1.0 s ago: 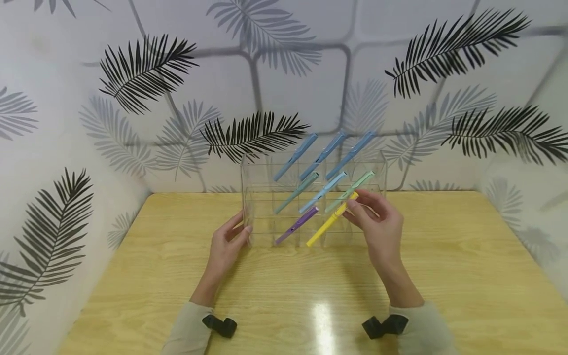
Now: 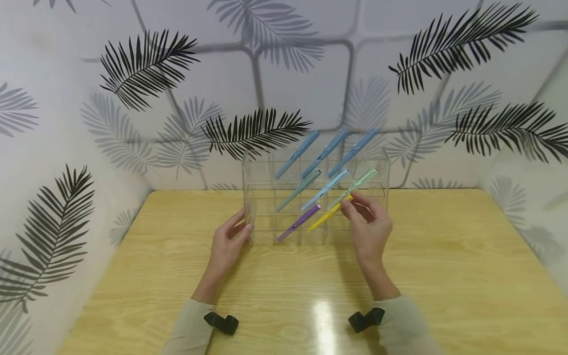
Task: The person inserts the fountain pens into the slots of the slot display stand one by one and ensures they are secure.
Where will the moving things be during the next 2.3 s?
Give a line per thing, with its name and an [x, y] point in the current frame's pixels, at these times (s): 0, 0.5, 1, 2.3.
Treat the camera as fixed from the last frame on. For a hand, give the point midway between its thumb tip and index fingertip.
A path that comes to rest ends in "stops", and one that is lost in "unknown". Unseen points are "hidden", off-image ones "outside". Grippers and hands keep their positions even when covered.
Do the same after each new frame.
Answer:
yellow fountain pen: [330, 213] [321, 223] stops
right hand: [342, 196] [335, 205] [337, 204] [360, 198]

